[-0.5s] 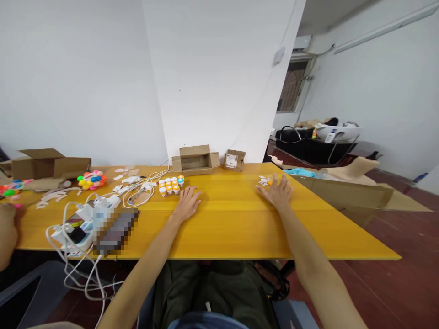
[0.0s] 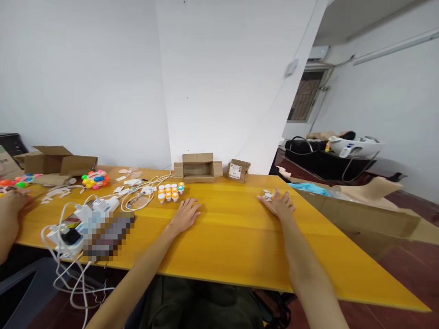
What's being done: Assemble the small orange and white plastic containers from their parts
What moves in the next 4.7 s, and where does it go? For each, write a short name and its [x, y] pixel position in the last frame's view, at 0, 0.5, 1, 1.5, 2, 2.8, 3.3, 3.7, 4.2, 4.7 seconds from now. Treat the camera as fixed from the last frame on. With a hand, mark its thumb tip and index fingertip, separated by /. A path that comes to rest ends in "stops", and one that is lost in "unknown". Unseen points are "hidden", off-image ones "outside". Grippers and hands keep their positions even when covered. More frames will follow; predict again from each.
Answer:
round white plastic base: hidden hidden hidden hidden [218, 209] [209, 216] [203, 212] stops
bunch of tiny white parts: [268, 196] [268, 196] [266, 198] [246, 203] [214, 203] [214, 208] stops
left hand: [197, 212]/[202, 207] [198, 215]/[202, 211] [199, 214]/[203, 212] [200, 212]/[204, 209] [205, 215]/[211, 208] [207, 217]/[207, 221] [201, 213]/[204, 212] [202, 213]/[206, 214] [210, 214]/[214, 209] [203, 217]/[206, 206]
right hand: [256, 195]/[271, 188] [265, 186]/[270, 184] [259, 191]/[262, 190] [240, 198]/[244, 197] [214, 203]/[214, 201] [212, 197]/[213, 198] [222, 195]/[224, 195] [219, 197]/[222, 194] [227, 207]/[226, 207] [227, 211]/[221, 210]

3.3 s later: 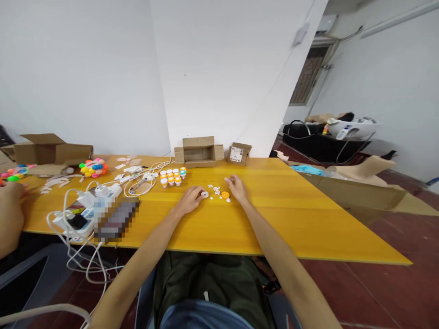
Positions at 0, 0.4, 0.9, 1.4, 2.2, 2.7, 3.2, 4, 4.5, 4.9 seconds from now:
small white disc: [228, 200] [228, 200] [228, 200] [228, 200] [225, 201] [225, 201] [223, 204] [213, 205] stops
left hand: [204, 196]/[206, 195] [204, 196]/[208, 196] [212, 196]/[215, 192] [205, 200]/[208, 189] [209, 197]/[212, 194] [207, 197]/[207, 196] [206, 197]/[208, 195] [205, 195]/[209, 193] [206, 196]/[206, 195] [211, 198]/[212, 196]
right hand: [223, 178]/[225, 178] [220, 181]/[223, 177] [229, 189]/[228, 189] [229, 193]/[222, 192] [221, 197]/[218, 191] [229, 199]/[223, 195] [223, 203]/[221, 206] [222, 199]/[217, 200] stops

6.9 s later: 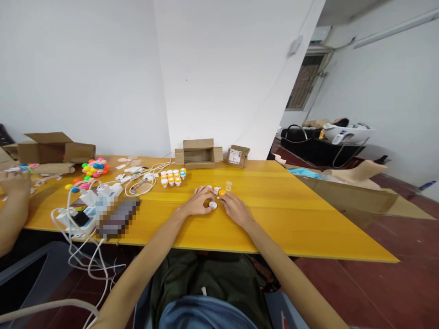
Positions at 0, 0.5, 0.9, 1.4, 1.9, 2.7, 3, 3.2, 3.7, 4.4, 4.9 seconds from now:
left hand: [213, 209]/[215, 205] [212, 209]/[215, 205] [211, 204]/[216, 200] [210, 199]/[214, 200] [210, 200]/[209, 202] [215, 203]/[212, 204] stops
right hand: [222, 201]/[216, 202] [225, 200]/[219, 201] [223, 200]/[219, 201] [220, 201]/[216, 202] [220, 201]/[214, 198] [211, 208]/[211, 204] stops

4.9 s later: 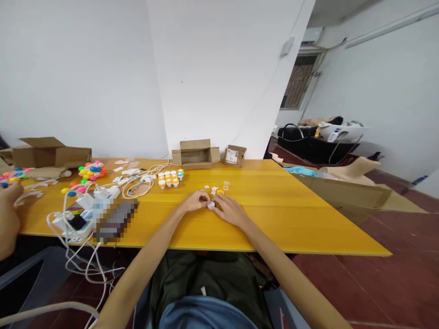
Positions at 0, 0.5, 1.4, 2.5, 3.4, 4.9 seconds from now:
right hand: [210, 207]/[211, 206] [209, 208]/[210, 204] [217, 199]/[213, 199] [215, 200]/[212, 202] [211, 202]/[209, 204] [211, 202]/[209, 205]

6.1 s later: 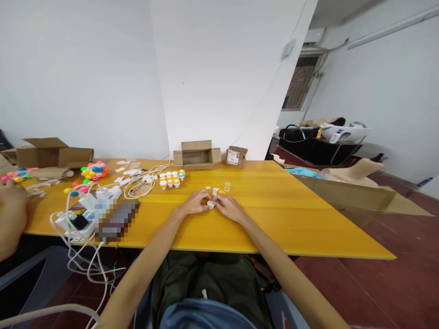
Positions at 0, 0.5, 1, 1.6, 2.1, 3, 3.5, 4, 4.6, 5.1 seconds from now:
right hand: [213, 203]/[211, 206] [213, 203]/[211, 206] [215, 203]/[211, 206] [214, 206]/[209, 206] [226, 193]/[222, 190] [221, 197]/[218, 193] [220, 199]/[212, 192] [220, 200]/[210, 195] stops

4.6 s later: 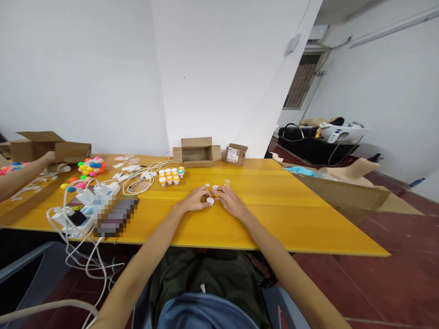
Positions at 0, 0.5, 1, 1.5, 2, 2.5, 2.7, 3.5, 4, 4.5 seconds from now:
orange plastic lid: hidden [218, 195] [222, 189] [225, 191] hidden hidden hidden [226, 190] stops
right hand: [217, 198]/[208, 193] [216, 197]/[208, 191] [220, 190]/[216, 186] [222, 192]/[222, 189] [220, 195]/[216, 199] [220, 196]/[214, 199] [218, 195]/[213, 199] [212, 197]/[208, 201] stops

